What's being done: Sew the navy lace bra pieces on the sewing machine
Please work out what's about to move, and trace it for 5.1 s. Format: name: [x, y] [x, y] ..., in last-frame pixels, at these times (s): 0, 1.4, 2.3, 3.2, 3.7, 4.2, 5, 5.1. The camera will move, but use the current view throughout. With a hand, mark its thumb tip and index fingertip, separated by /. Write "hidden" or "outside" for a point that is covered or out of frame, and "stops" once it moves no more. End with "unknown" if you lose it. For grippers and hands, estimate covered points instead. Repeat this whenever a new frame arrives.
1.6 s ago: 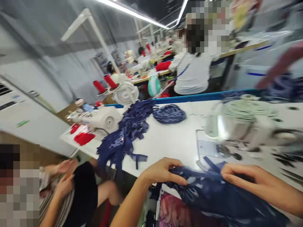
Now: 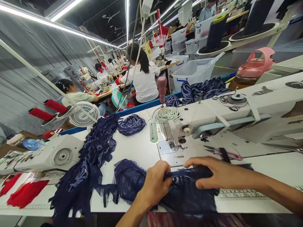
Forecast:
navy lace bra: [173, 188] [177, 190] [184, 163] [187, 166] [188, 168] [190, 169] [186, 170] [187, 170]
left hand: [165, 178]/[168, 174] [158, 175]/[156, 175] [171, 199]/[166, 183] [188, 186]/[178, 163] [199, 201]/[186, 172] [185, 181]/[184, 169] [171, 159]/[172, 161] [170, 159]/[171, 160]
right hand: [196, 180]/[185, 168] [197, 169]/[200, 171] [224, 188]/[209, 181] [178, 153]/[181, 156] [170, 154]/[177, 155] [178, 154]/[177, 153] [175, 156]/[177, 159] [176, 155]/[177, 159]

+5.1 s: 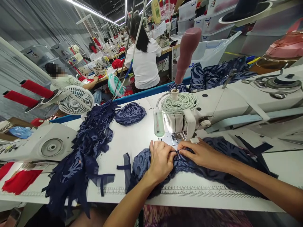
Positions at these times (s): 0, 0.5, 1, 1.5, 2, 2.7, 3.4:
navy lace bra: [192, 165] [193, 165] [193, 164] [191, 163] [188, 160] [190, 162] [192, 164]
left hand: [173, 153]/[175, 153] [184, 165]/[182, 159] [198, 188]/[187, 163] [180, 159]/[180, 156] [175, 158]/[176, 150] [175, 160]/[179, 154] [176, 168]/[181, 159]
right hand: [181, 148]/[181, 153] [181, 144]/[178, 147] [174, 143]/[179, 146] [189, 154]/[180, 152] [185, 154]/[176, 148] [184, 155]/[177, 149] [186, 155]/[176, 147]

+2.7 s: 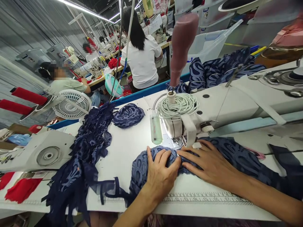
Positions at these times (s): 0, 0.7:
left hand: [176, 165]/[180, 158] [177, 174]/[183, 163]

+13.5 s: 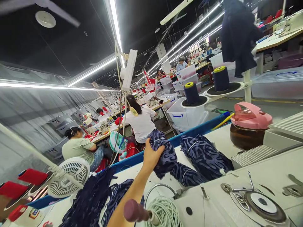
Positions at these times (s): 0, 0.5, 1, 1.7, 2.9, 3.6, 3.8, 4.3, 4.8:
tied bundle of navy lace pieces: [163, 153] [189, 159] stops
navy lace cup piece: hidden [126, 202] [126, 202] [122, 208] outside outside outside outside outside
left hand: [164, 148]/[152, 139] [172, 163]/[164, 156] outside [115, 214]/[118, 212] outside outside outside outside outside

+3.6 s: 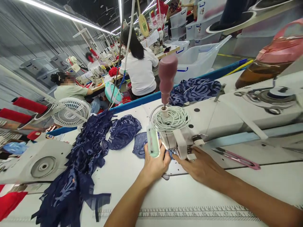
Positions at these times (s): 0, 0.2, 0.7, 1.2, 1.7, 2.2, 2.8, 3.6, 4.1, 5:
left hand: [166, 152]/[170, 148] [164, 157]/[171, 154] [160, 165]/[174, 161] [162, 165]/[173, 160] [175, 166]/[175, 167] [174, 164]/[172, 169] [162, 159]/[165, 165] [165, 157]/[169, 157] [166, 157]/[169, 158] [165, 161]/[173, 159]

